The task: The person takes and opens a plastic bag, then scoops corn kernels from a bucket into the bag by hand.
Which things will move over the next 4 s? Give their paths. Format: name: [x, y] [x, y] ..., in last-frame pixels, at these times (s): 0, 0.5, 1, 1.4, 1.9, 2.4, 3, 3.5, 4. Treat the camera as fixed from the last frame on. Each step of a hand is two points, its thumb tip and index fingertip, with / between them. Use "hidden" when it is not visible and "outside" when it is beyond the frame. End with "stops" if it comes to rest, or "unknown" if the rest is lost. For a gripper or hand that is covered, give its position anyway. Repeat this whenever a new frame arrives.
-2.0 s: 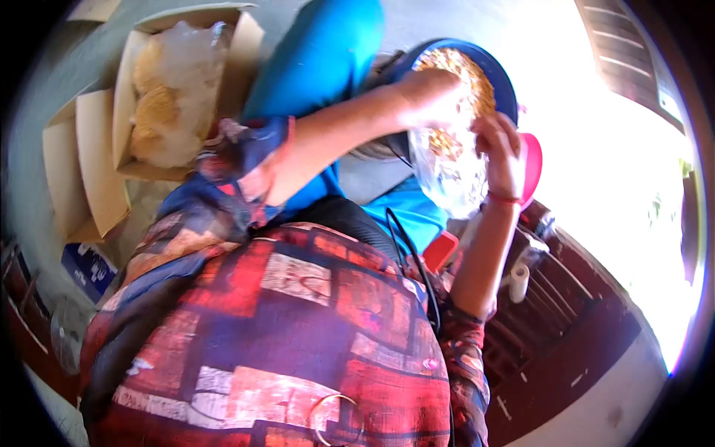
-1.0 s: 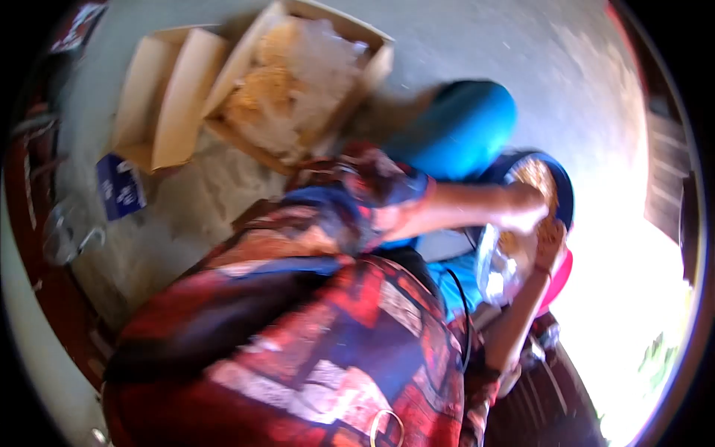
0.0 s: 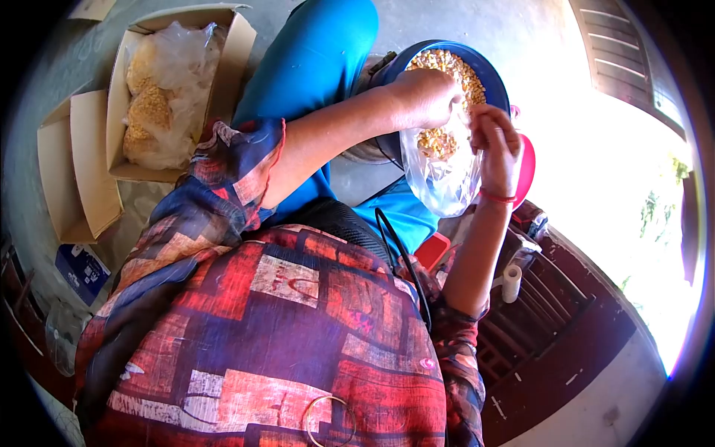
left hand: [444, 104]/[454, 103] [444, 109]/[444, 110] [450, 101]/[457, 104] [448, 93]/[463, 86] [455, 91]/[467, 81] [449, 95]/[463, 94] [449, 95]/[462, 97] [449, 93]/[464, 89] [445, 97]/[458, 96]
right hand: [486, 120]/[477, 110] [471, 96]/[474, 87] [494, 107]/[486, 102] [517, 100]/[508, 104] [467, 102]/[455, 105] [475, 95]/[480, 84] [471, 107]/[470, 100] [519, 104]/[506, 106] [508, 106]/[494, 104]

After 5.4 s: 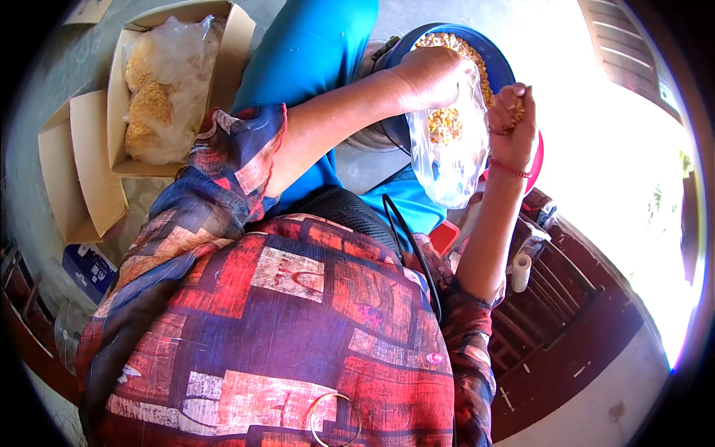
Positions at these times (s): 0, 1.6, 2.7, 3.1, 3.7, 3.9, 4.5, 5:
left hand: [453, 81]/[471, 74] [467, 75]/[482, 70] [454, 88]/[458, 88] [470, 82]/[477, 74] [463, 69]/[485, 59] [460, 74]/[482, 65] [463, 77]/[481, 72] [461, 104]/[462, 100]
right hand: [529, 90]/[519, 95] [511, 94]/[502, 92] [475, 86]/[481, 75] [473, 97]/[474, 90] [501, 93]/[489, 90] [535, 89]/[527, 91] [515, 86]/[500, 86] [472, 92]/[476, 82]

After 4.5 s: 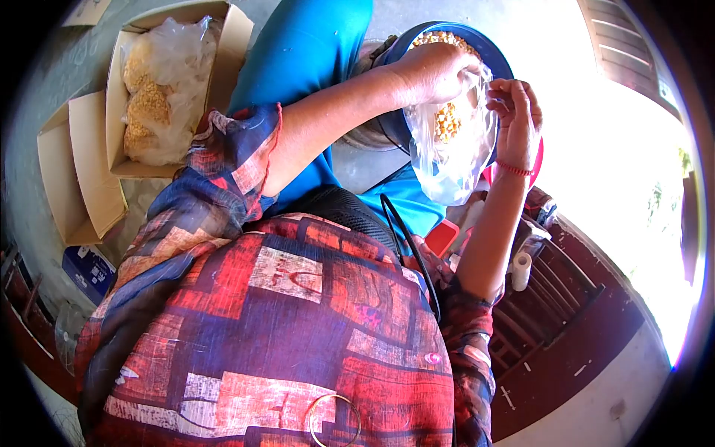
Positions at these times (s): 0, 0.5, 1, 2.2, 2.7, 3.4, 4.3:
left hand: [461, 75]/[479, 70] [459, 103]/[461, 98] [463, 84]/[472, 82] [457, 81]/[468, 79] [464, 81]/[471, 79] [467, 72]/[471, 69] [472, 75]/[480, 68]
right hand: [514, 84]/[499, 84] [470, 90]/[475, 80] [505, 89]/[498, 92] [479, 82]/[481, 71] [485, 91]/[478, 86] [500, 96]/[484, 96] [464, 95]/[465, 85]

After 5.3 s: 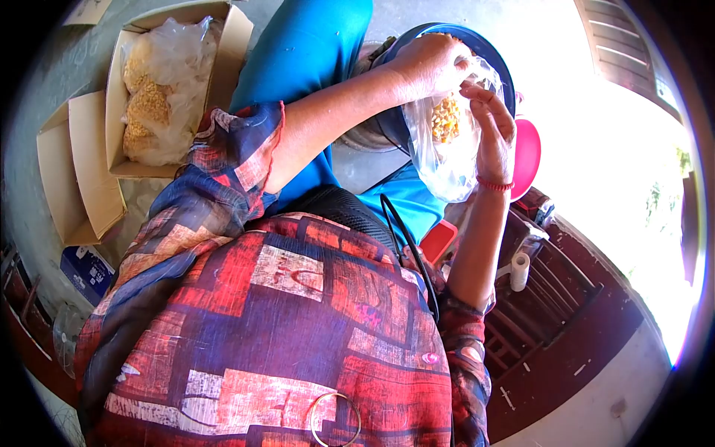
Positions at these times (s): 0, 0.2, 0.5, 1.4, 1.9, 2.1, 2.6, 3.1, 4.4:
clear plastic bag: [447, 132] [455, 123] [458, 103] [454, 137] [469, 126] [463, 125] [453, 126] [452, 129] [457, 123]
left hand: [473, 67]/[464, 60] [478, 57]/[470, 53] [483, 29]/[489, 45] [485, 114]/[512, 107] [493, 96]/[508, 79] [478, 98]/[493, 84] [470, 91]/[491, 76] [458, 111]/[478, 113] [474, 82]/[482, 77]
right hand: [480, 102]/[470, 89] [456, 145]/[459, 112] [500, 163]/[496, 139] [469, 98]/[475, 80] [489, 96]/[477, 86] [520, 96]/[506, 87] [535, 93]/[521, 89] [511, 86]/[503, 80] [552, 97]/[541, 91]

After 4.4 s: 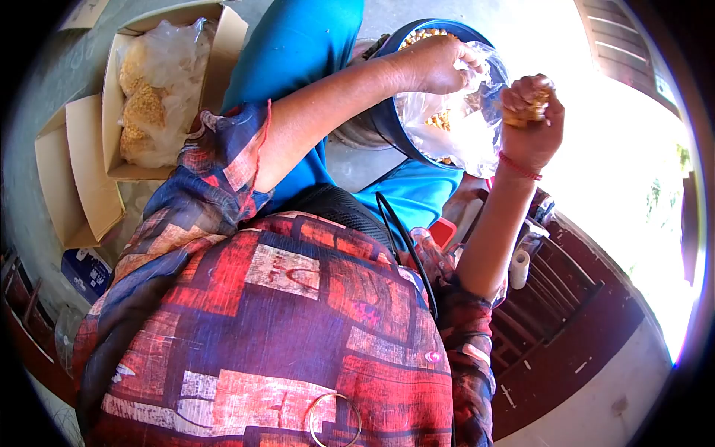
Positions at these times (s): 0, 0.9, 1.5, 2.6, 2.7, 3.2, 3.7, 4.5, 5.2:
clear plastic bag: [452, 121] [462, 130] [447, 132] [452, 116] [482, 129] [466, 137] [463, 139] hidden [140, 52]
left hand: [469, 78]/[478, 73] [492, 61]/[513, 58] [482, 85]/[517, 58] [476, 90]/[505, 66] [466, 128]/[505, 79] [479, 161]/[514, 143] [479, 151]/[510, 132] unknown
right hand: [550, 93]/[538, 87] [539, 156]/[542, 140] [501, 119]/[499, 103] [499, 121]/[501, 104] [515, 136]/[520, 120] [542, 164]/[551, 135] [519, 139]/[530, 126] [485, 162]/[477, 157] [427, 176]/[420, 172]

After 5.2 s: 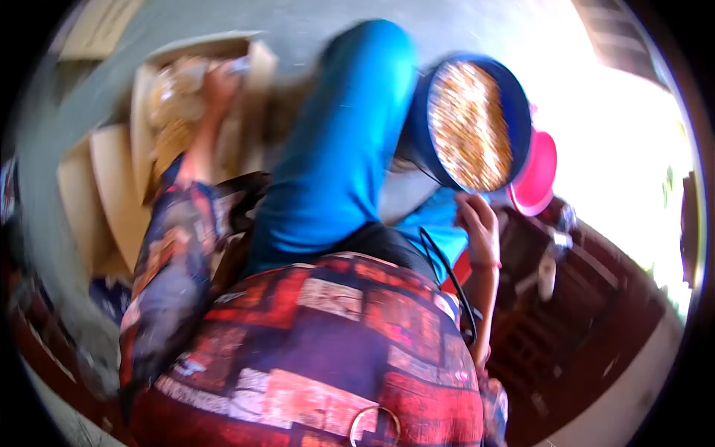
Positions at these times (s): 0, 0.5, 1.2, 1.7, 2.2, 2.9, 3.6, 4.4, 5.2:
clear plastic bag: [184, 87] [209, 90] stops
clear plastic bag: hidden [438, 268] [438, 268] [434, 271] [457, 301] [533, 187] [483, 134] [514, 110] [472, 94]
left hand: [240, 75]/[238, 66] [238, 81]/[242, 83] [324, 20]/[328, 11] [396, 17]/[411, 4] [435, 48]/[450, 42] [513, 149]/[517, 132] [516, 84]/[524, 85] [492, 49]/[495, 37] [461, 36]/outside
right hand: [465, 204]/[459, 201] [454, 272]/[452, 271] [391, 281]/[391, 277] [415, 275]/[415, 275] [467, 311]/[470, 312] [485, 223]/[487, 213] [492, 188]/[513, 179] [566, 152]/[572, 148] [497, 147]/[495, 148]

